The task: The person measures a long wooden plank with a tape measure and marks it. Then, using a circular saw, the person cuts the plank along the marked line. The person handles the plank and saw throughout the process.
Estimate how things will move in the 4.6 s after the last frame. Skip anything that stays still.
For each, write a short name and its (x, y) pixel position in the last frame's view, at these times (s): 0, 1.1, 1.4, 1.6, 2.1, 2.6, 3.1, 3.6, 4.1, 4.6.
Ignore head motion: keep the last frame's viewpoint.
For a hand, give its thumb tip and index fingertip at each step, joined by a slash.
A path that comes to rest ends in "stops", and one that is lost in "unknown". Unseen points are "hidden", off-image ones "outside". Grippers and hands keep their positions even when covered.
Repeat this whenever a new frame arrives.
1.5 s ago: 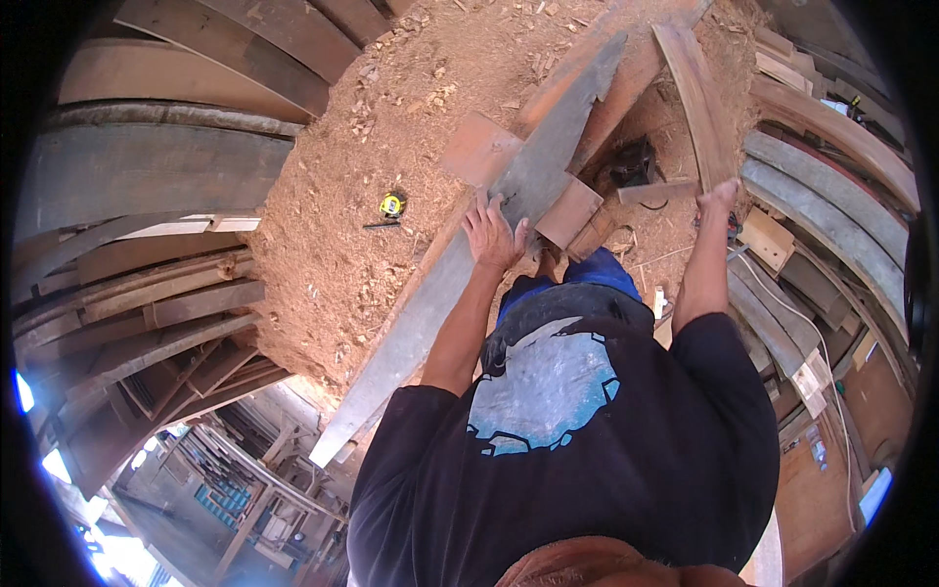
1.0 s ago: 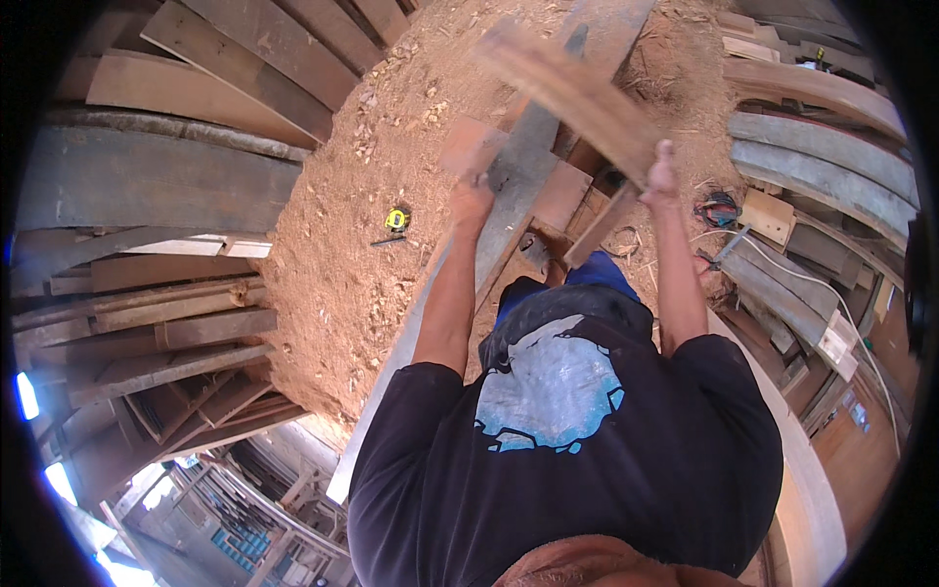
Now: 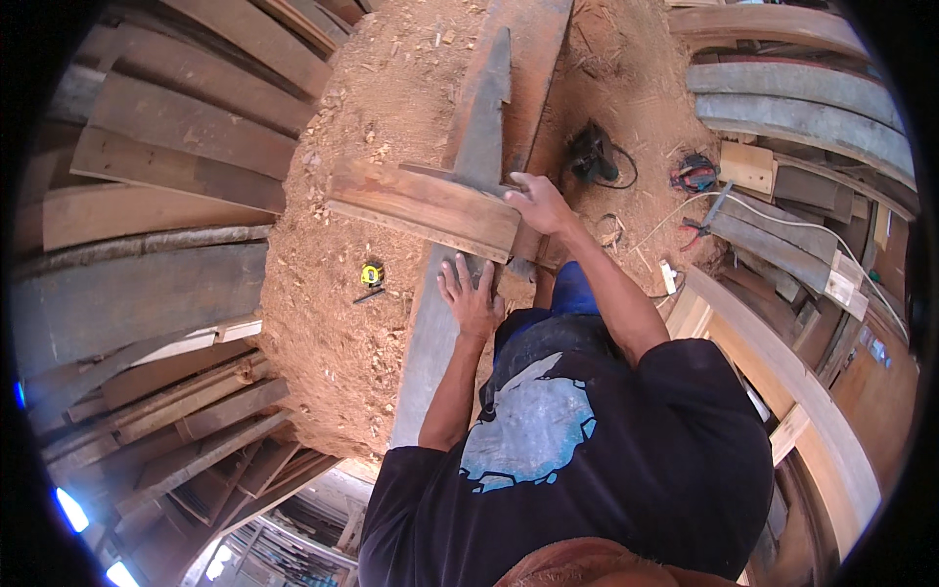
short reddish-brown board: (491, 198) (517, 208) (516, 212) (512, 210) (507, 208) (514, 219) stops
left hand: (496, 296)/(489, 262) (484, 307)/(478, 280) (482, 307)/(476, 278) (486, 307)/(480, 276) (491, 298)/(486, 265) (495, 292)/(490, 257) (497, 282)/(492, 248) (495, 284)/(489, 249) (487, 307)/(480, 275) (489, 318)/(486, 292)
right hand: (508, 198)/(518, 178) (531, 193)/(532, 188) (531, 191)/(528, 186) (530, 191)/(529, 185) (532, 186)/(530, 180) (558, 182)/(554, 181) (606, 224)/(603, 224) (597, 225)/(597, 224) (594, 232)/(594, 227) (588, 193)/(584, 181)

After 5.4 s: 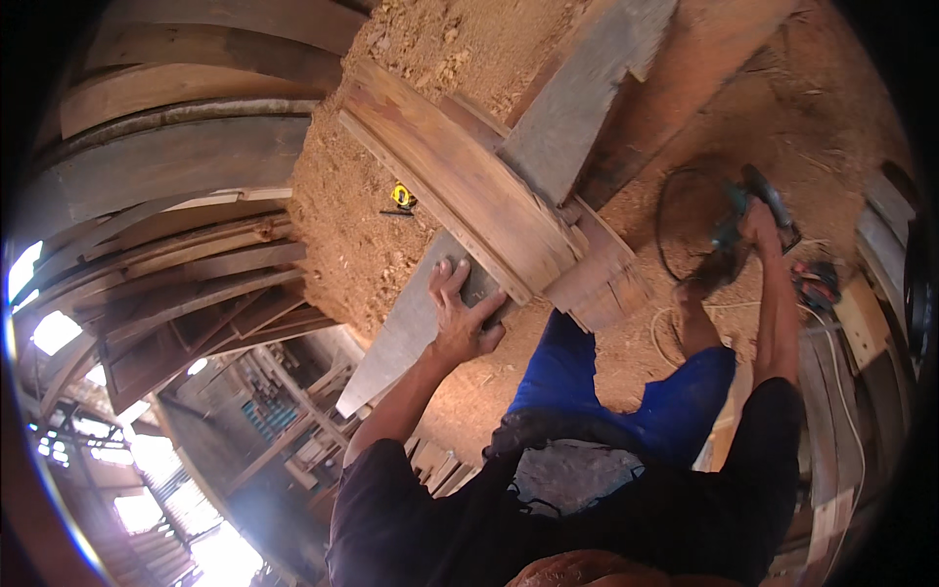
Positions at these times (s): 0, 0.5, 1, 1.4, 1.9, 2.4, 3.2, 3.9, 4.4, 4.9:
teal circular saw: (756, 217) (754, 331) (722, 414) (617, 332) (640, 312) (586, 328) (560, 308) (534, 286) (522, 276) (513, 259)
left hand: (491, 323)/(502, 296) (509, 307)/(520, 269) (524, 299)/(531, 263) (535, 302)/(529, 260) (519, 299)/(468, 246) (519, 301)/(470, 250) (522, 298)/(477, 250) unknown
right hand: (743, 216)/(748, 206) (760, 335)/(767, 318) (683, 457)/(711, 427) (590, 390)/(615, 340) (611, 382)/(634, 324) (573, 393)/(585, 354) (550, 378)/(558, 348) (522, 355)/(529, 324) (509, 345)/(513, 312) (499, 330)/(507, 291)

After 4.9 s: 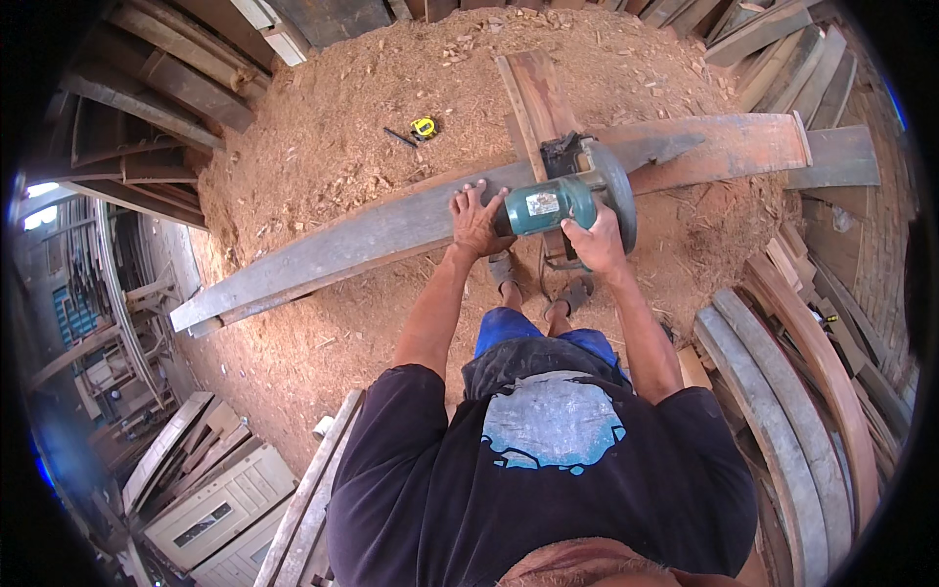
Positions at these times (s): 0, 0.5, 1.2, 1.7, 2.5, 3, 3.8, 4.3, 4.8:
T-shaped wooden saw guide: (541, 117) (541, 117) (541, 117) (541, 117) (541, 117) (540, 143) (523, 160) (514, 156) (511, 145)
teal circular saw: (574, 197) (570, 187) (569, 172) (564, 158) (547, 97) (683, 220) (653, 319) (655, 305) (638, 278)
right hand: (569, 223)/(572, 208) (566, 210)/(570, 194) (561, 191)/(566, 182) (556, 175)/(558, 167) (541, 103)/(549, 104) (682, 236)/(685, 223) (640, 318)/(649, 311) (641, 299)/(643, 297) (616, 287)/(617, 278)

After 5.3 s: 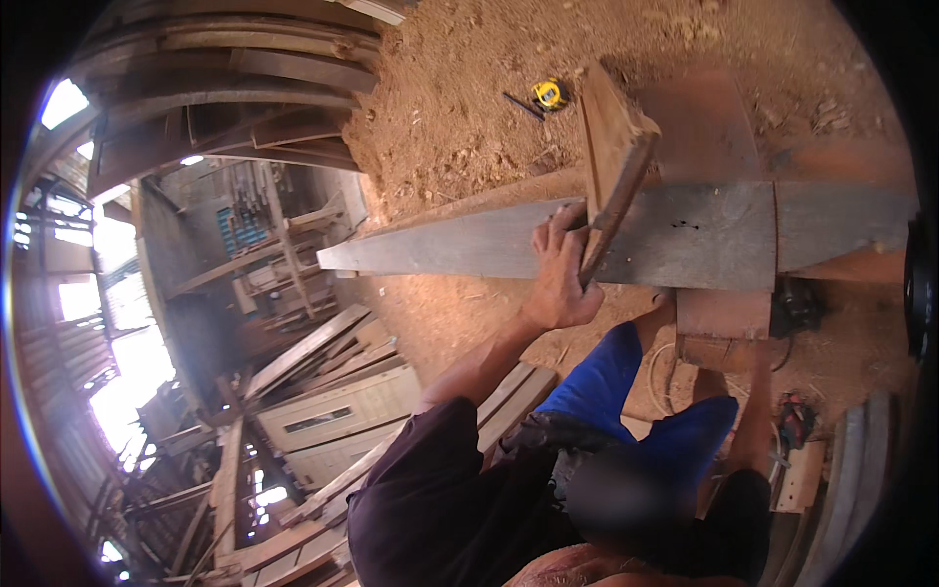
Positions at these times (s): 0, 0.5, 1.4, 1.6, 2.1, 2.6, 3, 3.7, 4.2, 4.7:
T-shaped wooden saw guide: (613, 161) (593, 160) (882, 150) hidden hidden (609, 5) (426, 155) (380, 180) (397, 191) (410, 197)
long grey wooden plank: (521, 242) (521, 242) (521, 242) (521, 242) (521, 242) (521, 242) (521, 242) (521, 242) (521, 242) (415, 216)
left hand: (587, 276)/(591, 220) (633, 264)/(624, 222) (572, 303)/(548, 260) (556, 306)/(529, 259) (567, 300)/(531, 255) (567, 293)/(540, 252) (537, 303)/(533, 280) (526, 347)/(531, 347) (461, 284)/(471, 283) (389, 240)/(409, 235)
right hand: (746, 341)/(750, 331) (729, 376)/(732, 376) (746, 232)/(782, 189) (853, 266)/(868, 269) (870, 216)/(886, 200) (641, 148)/(658, 129) (463, 211)/(469, 199) (415, 214)/(421, 205) (427, 198)/(434, 187) (441, 222)/(450, 189)

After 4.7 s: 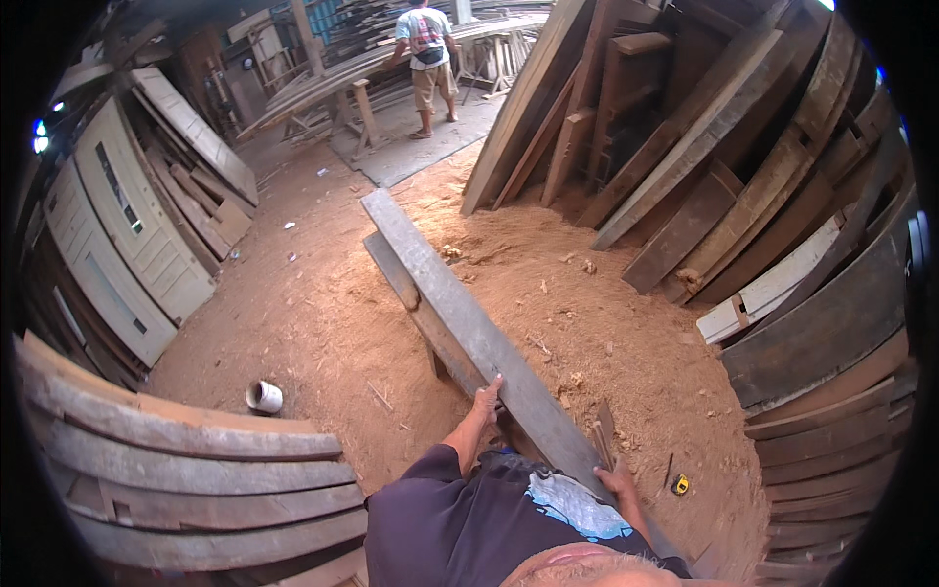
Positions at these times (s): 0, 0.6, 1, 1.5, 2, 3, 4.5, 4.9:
long grey wooden plank: (506, 367) (509, 368) (513, 375) (513, 384) (510, 378) (533, 373) (548, 376) (548, 381)
left hand: (501, 376)/(500, 385) (508, 374)/(513, 377) (504, 373)/(501, 381) (514, 383)/(495, 387) (517, 385)/(499, 387) (550, 411)/(569, 388) (550, 407)/(567, 397) (547, 409)/(567, 398)
right hand: (595, 471)/(613, 458) (600, 477)/(611, 475) (600, 470)/(611, 466) (597, 475)/(613, 472) (600, 470)/(609, 465) (613, 454)/(629, 455) (602, 467)/(629, 456) (600, 469)/(629, 456)

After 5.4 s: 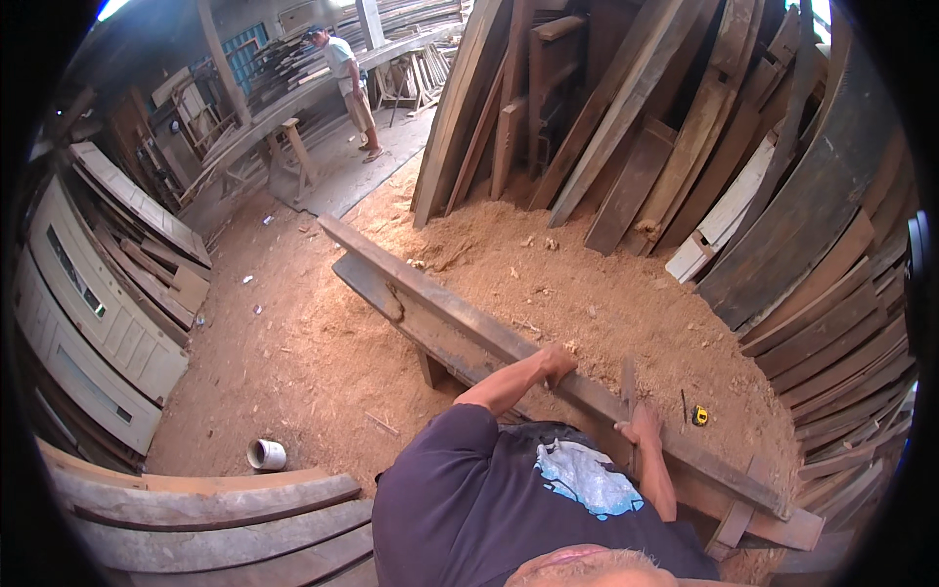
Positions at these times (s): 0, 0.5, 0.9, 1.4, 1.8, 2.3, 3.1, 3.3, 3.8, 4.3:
T-shaped wooden saw guide: (629, 390) (630, 397) (638, 379) (687, 387) (679, 373) (638, 358) (633, 363) (635, 386) (611, 332) (415, 370)
long grey wooden plank: (550, 367) (548, 370) (580, 371) (657, 416) (642, 397) (632, 395) (526, 346) (517, 359) (480, 346) (480, 346)
left hand: (548, 386)/(564, 374) (545, 397)/(559, 388) (579, 390)/(571, 366) (582, 367)/(564, 355) (577, 367)/(563, 359) (579, 350)/(568, 347) (485, 334)/(483, 342) (488, 353)/(487, 357) (456, 422)/(451, 429) (429, 513)/(433, 521)
right hand: (618, 430)/(640, 409) (627, 424)/(634, 414) (630, 402)/(643, 397) (661, 415)/(668, 418) (646, 398)/(659, 403) (621, 396)/(632, 390) (626, 403)/(641, 391) (630, 422)/(644, 411) (610, 367)/(615, 366) (469, 397)/(474, 394)

